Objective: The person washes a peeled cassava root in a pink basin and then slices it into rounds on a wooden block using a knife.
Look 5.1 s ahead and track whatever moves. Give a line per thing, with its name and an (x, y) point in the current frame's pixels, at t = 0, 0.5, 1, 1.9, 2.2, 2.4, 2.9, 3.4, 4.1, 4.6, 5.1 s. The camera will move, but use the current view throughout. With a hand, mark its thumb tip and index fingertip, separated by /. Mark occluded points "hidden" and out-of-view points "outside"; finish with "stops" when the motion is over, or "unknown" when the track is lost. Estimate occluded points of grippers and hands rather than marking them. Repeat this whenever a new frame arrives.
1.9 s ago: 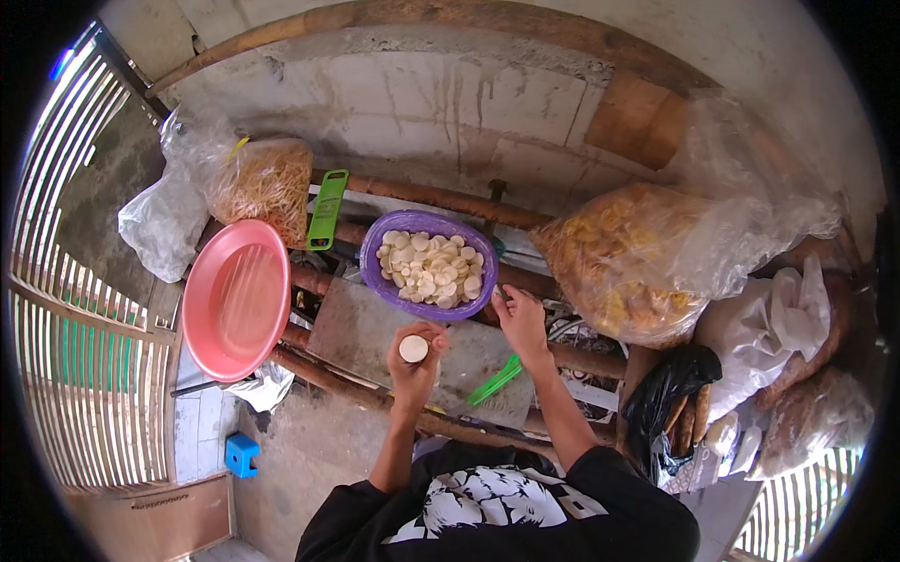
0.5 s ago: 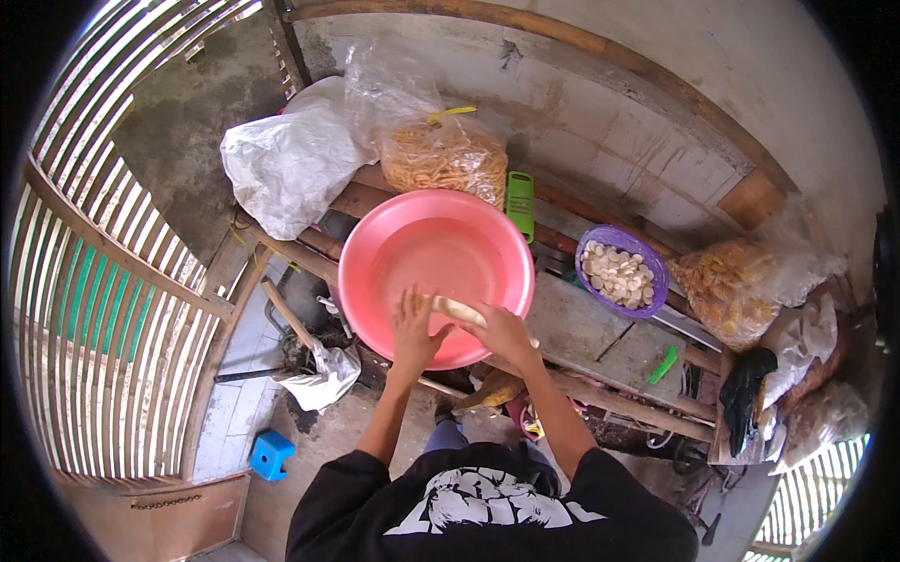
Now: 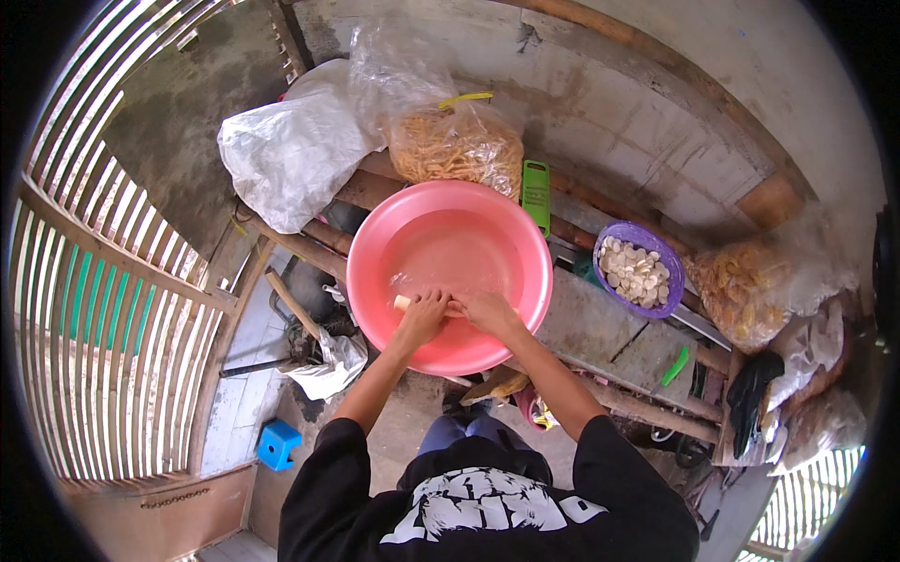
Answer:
peeled cassava root: (453, 309) (453, 321) (472, 329) (471, 340) (473, 337) (472, 336) (476, 339) (457, 334) (476, 332) (472, 338) (465, 291)
left hand: (447, 325)/(445, 303) (448, 344)/(448, 326) (443, 341)/(443, 327) (433, 345)/(438, 332) (439, 348)/(446, 335) (437, 342)/(440, 331) (445, 344)/(453, 334) (443, 343)/(451, 332) (444, 343)/(445, 328) (456, 354)/(461, 333) (465, 282)/(458, 265)
right hand: (459, 318)/(457, 304) (456, 336)/(463, 320) (484, 343)/(482, 330) (501, 359)/(499, 343) (484, 352)/(483, 339) (505, 353)/(506, 339) (478, 354)/(477, 336) (467, 347)/(464, 332) (486, 350)/(489, 335) (464, 346)/(468, 336) (463, 324)/(478, 297)

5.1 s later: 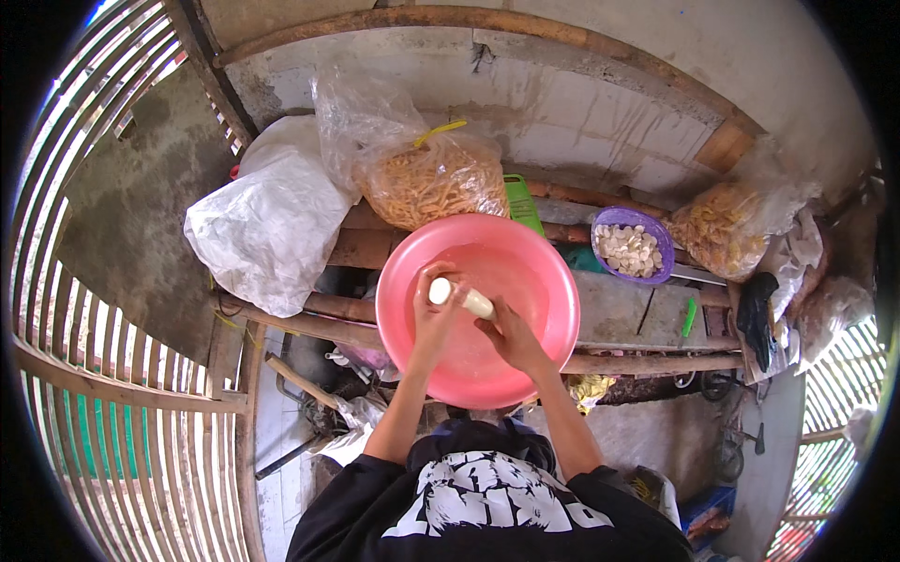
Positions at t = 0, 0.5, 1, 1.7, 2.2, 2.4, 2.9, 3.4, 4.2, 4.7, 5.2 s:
peeled cassava root: (471, 301) (499, 309) (510, 314) (542, 357) (548, 354) (570, 366) (566, 361) (555, 372) (572, 323) (585, 327) (558, 334)
green utility knife: (689, 318) (689, 318) (689, 318) (689, 318) (689, 318) (689, 318) (689, 318) (693, 318) (696, 331) (686, 345) (695, 317)
left hand: (472, 292)/(460, 279) (455, 302)/(474, 296) (479, 303)/(467, 288) (555, 368)/(555, 351) (570, 357)/(551, 354) (588, 369)/(571, 368) (580, 361)/(576, 343) (569, 369)/(567, 349) (580, 351)/(592, 331) (586, 319)/(587, 321) (581, 343)/(581, 322)
right hand: (476, 332)/(482, 302) (506, 336)/(517, 306) (539, 343)/(547, 319) (573, 372)/(568, 355) (632, 372)/(635, 372) (612, 372)/(615, 371) (619, 353)/(610, 341) (618, 344)/(610, 337) (603, 351)/(597, 354) (624, 370)/(628, 361) (632, 352)/(630, 340)

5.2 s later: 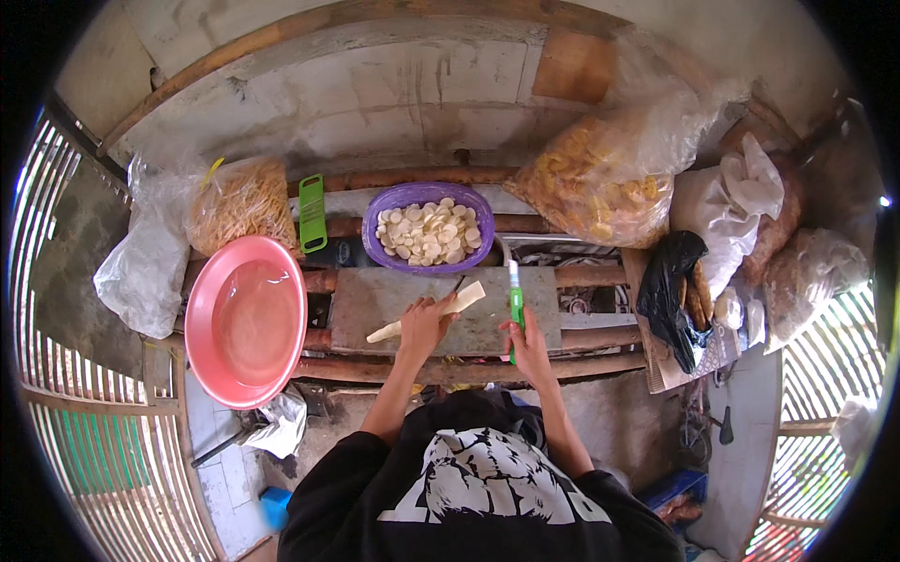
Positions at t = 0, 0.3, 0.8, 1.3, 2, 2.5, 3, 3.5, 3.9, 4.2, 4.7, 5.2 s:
peeled cassava root: (426, 313) (422, 318) (430, 317) (447, 312) (420, 330) (413, 330) (413, 330) (417, 331) (419, 331) (415, 326) (420, 338) (419, 338)
green utility knife: (516, 305) (511, 295) (510, 288) (511, 312) (494, 323) (494, 323) (494, 322) (494, 319) (492, 313) stops
left hand: (455, 321)/(453, 299) (448, 325)/(444, 306) (465, 317)/(461, 299) (484, 315)/(487, 294) (459, 325)/(466, 304) (451, 327)/(461, 306) (452, 328)/(462, 308) (456, 331)/(466, 309) (458, 330)/(466, 308) (455, 327)/(464, 304) (462, 338)/(468, 315) (465, 339)/(465, 318)
right hand: (514, 329)/(515, 314) (499, 323)/(504, 324) (504, 319)/(509, 330) (514, 340)/(521, 337) (484, 342)/(491, 337) (479, 343)/(485, 339) (481, 344)/(487, 337) (485, 338)/(490, 336) (485, 330)/(489, 331) (483, 327)/(487, 328) (487, 338)/(492, 339) (483, 342)/(489, 342)

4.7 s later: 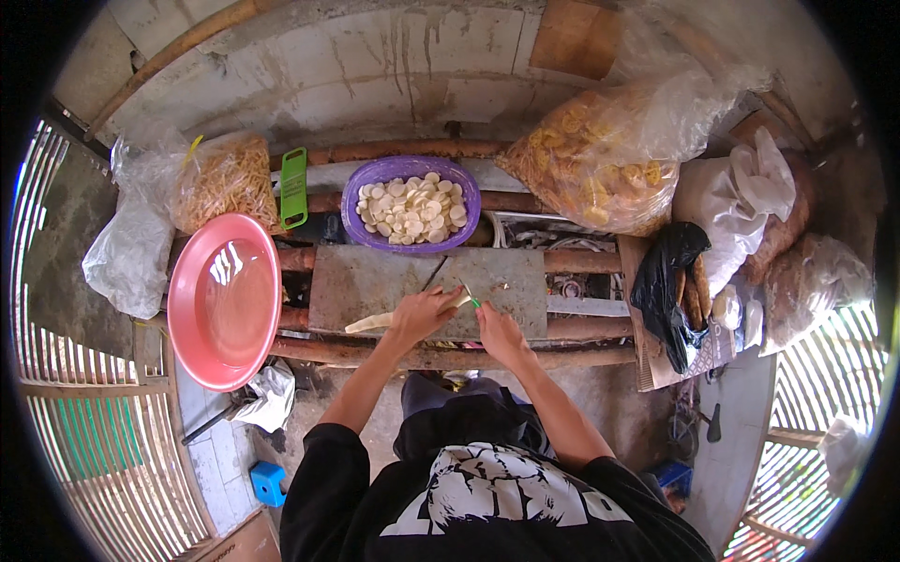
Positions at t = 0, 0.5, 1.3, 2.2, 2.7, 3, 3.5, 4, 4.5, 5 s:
peeled cassava root: (409, 313) (408, 313) (406, 299) (403, 296) (407, 298) (408, 302) (405, 295) (404, 295) (403, 299) (402, 304)
left hand: (452, 314)/(459, 291) (455, 315)/(456, 294) (453, 300)/(451, 281) (450, 296)/(440, 286) (456, 299)/(446, 288) (457, 303)/(446, 293) (456, 295)/(445, 286) (455, 294)/(441, 284) (454, 299)/(449, 285) (452, 300)/(452, 287)
right hand: (478, 316)/(483, 316) (474, 319)/(480, 319) (471, 306)/(477, 309) (465, 303)/(471, 306) (474, 311)/(479, 314) (473, 315)/(480, 318) (472, 308)/(478, 315) (477, 318)/(483, 323) (487, 323)/(489, 324) (474, 332)/(468, 300)

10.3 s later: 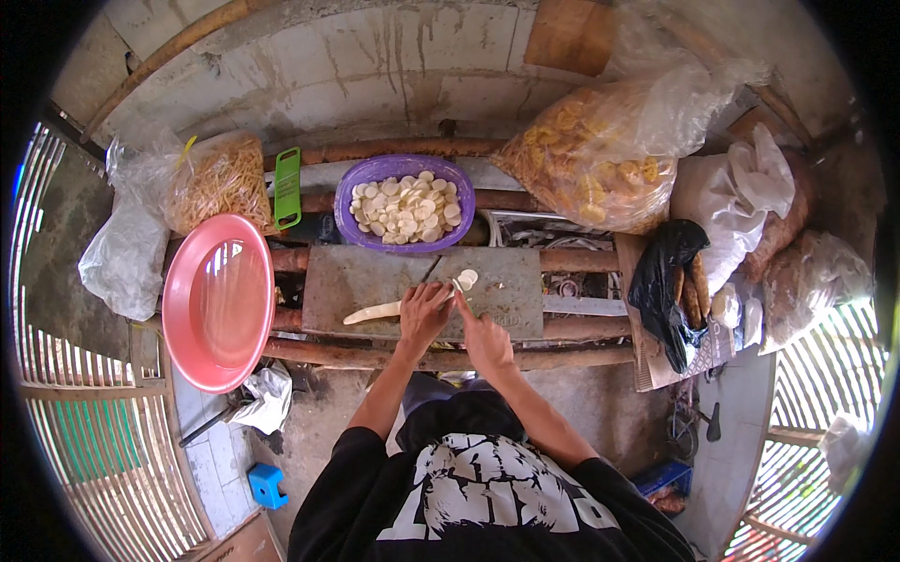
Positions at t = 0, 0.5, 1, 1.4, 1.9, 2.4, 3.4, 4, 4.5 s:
peeled cassava root: (400, 309) (400, 310) (397, 305) (394, 300) (394, 289) (401, 292) (392, 327) (391, 322) (398, 308)
right hand: (470, 337)/(461, 296) (475, 327)/(464, 297) (471, 327)/(461, 293) (469, 327)/(459, 293) (466, 316)/(458, 285) (470, 319)/(464, 289) (476, 340)/(466, 311) (466, 340)/(454, 310) (467, 331)/(464, 296)

